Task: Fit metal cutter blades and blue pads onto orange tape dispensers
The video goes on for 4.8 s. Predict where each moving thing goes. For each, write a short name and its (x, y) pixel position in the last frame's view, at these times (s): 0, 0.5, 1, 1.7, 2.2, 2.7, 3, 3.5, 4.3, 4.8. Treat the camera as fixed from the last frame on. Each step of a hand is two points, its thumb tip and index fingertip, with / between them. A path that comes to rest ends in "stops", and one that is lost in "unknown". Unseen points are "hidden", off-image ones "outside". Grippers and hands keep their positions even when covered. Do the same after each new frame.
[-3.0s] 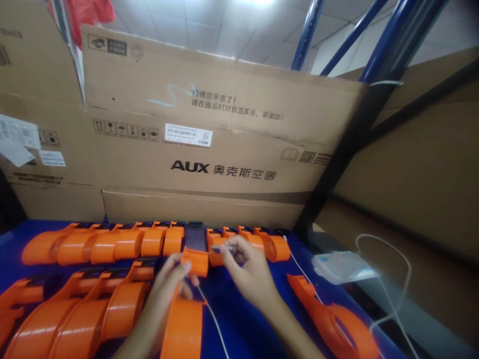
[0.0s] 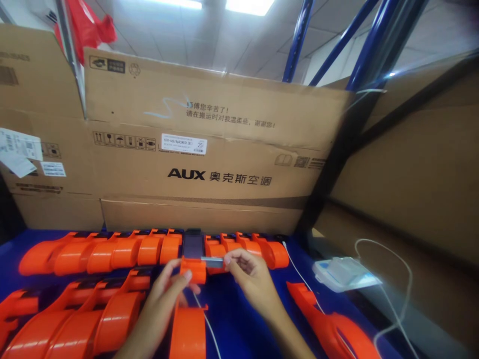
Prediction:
orange tape dispenser: (189, 315) (194, 318) (193, 320) (190, 320) (193, 308) (198, 310) (199, 303) (194, 304) (195, 311) (186, 319)
metal cutter blade: (213, 262) (208, 263) (199, 262) (196, 263) (203, 285) (208, 292) (206, 284) hidden hidden hidden
black blade cover: hidden hidden hidden hidden hidden hidden hidden (206, 256) (200, 271) (193, 270)
left hand: (190, 269)/(190, 261) (193, 273)/(196, 266) (194, 274)/(196, 266) (192, 271)/(196, 266) (190, 300)/(197, 290) (192, 310)/(199, 295) (191, 301)/(201, 283) (197, 277)/(197, 266) (200, 285)/(201, 266) (195, 283)/(194, 271)
right hand: (223, 256)/(223, 262) (218, 261)/(221, 274) (213, 269)/(208, 281) (223, 258)/(217, 254) (191, 227)/(195, 220) unknown

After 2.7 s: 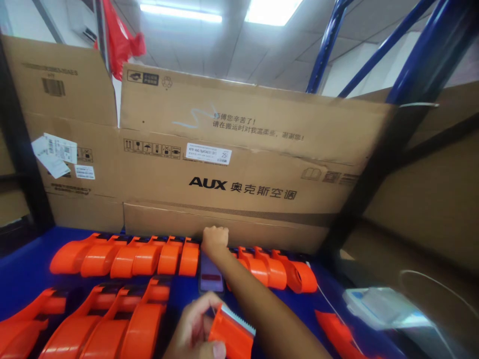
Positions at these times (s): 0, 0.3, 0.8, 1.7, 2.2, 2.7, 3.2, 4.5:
orange tape dispenser: (229, 339) (227, 330) (217, 327) (223, 338) (210, 344) (213, 349) (213, 346) (212, 344)
metal cutter blade: (239, 319) (233, 308) hidden hidden hidden hidden hidden hidden
black blade cover: hidden hidden (232, 275) (226, 293) (216, 289) (217, 291) (217, 289) (215, 287)
blue pad: hidden hidden hidden hidden hidden (251, 293) (244, 286) hidden
left hand: (225, 341)/(226, 320) (221, 327)/(226, 305) (221, 298)/(218, 283) (227, 308)/(223, 285) (219, 304)/(216, 289) (223, 301)/(221, 286) (224, 298)/(221, 284) (221, 298)/(216, 283)

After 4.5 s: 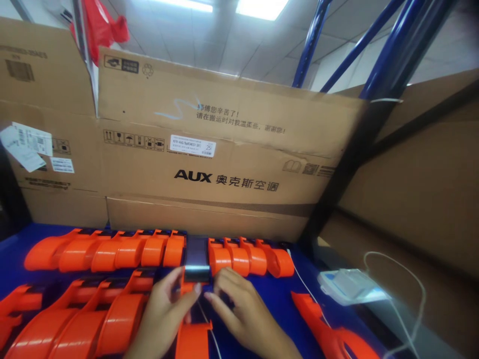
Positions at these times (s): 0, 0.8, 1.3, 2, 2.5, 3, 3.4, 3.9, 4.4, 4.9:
orange tape dispenser: (192, 325) (200, 334) (175, 315) (173, 318) (182, 324) (206, 320) (216, 308) (215, 307) (188, 277) (191, 274)
blue pad: hidden (204, 288) (166, 252) (162, 256) (170, 264) (189, 273) (194, 280) (194, 279) (208, 283) (207, 285)
left hand: (201, 283)/(199, 271) (208, 293)/(212, 271) (170, 256)/(182, 265) (165, 255)/(169, 260) (172, 263)/(189, 259) (188, 272)/(194, 264) (196, 276)/(188, 261) (195, 280)/(187, 258) (194, 283)/(186, 252) (195, 284)/(181, 258)
right hand: (211, 293)/(219, 303) (211, 283)/(212, 268) (209, 279)/(203, 277) outside/(154, 312) (189, 307)/(189, 272) (215, 272)/(208, 265) (221, 275)/(218, 258) (218, 282)/(213, 264) (210, 308)/(214, 259) (210, 303)/(212, 268)

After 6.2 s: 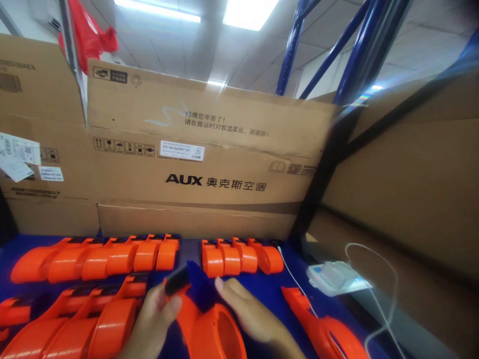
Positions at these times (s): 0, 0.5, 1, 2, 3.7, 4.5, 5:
orange tape dispenser: (205, 327) (204, 298) (227, 306) (273, 321) stops
orange tape dispenser: (326, 331) (326, 331) (326, 331) (339, 311) (167, 322) (173, 320) (175, 322)
black blade cover: (177, 281) (164, 261) hidden hidden hidden hidden hidden
blue pad: (201, 286) (187, 269) hidden hidden hidden hidden hidden
left hand: (181, 290)/(181, 279) (173, 266)/(181, 281) (191, 282)/(198, 284) (202, 297)/(206, 302) (174, 264)/(172, 287) (177, 266)/(178, 277) (179, 268)/(181, 274)
right hand: (218, 277)/(204, 288) (212, 349)/(217, 280) unknown

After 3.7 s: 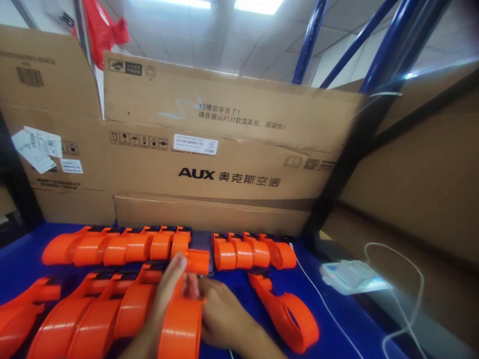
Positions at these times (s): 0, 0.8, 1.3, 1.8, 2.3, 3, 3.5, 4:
orange tape dispenser: (183, 309) (189, 307) (191, 309) (191, 310) (191, 306) (192, 302) (197, 307) (187, 303)
metal cutter blade: hidden (228, 261) (227, 257) (224, 260) (226, 260) (216, 250) (206, 252) (198, 250)
left hand: (190, 255)/(188, 277) (193, 258)/(194, 268) stops
right hand: (189, 310)/(190, 307) (215, 256)/(217, 260) (221, 255)/(219, 259) (216, 258)/(219, 262) (217, 258)/(223, 268) (228, 248)/(229, 252) (216, 257)/(216, 261) (235, 274)/(232, 279)

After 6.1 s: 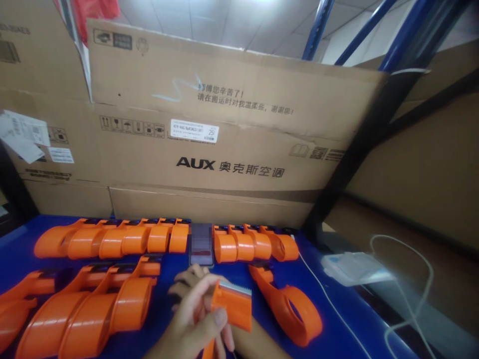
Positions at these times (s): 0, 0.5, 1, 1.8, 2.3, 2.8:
orange tape dispenser: hidden (210, 317) (210, 313) (210, 311) (199, 309) (199, 310)
black blade cover: hidden hidden (227, 258) (209, 263) (200, 257) (201, 258)

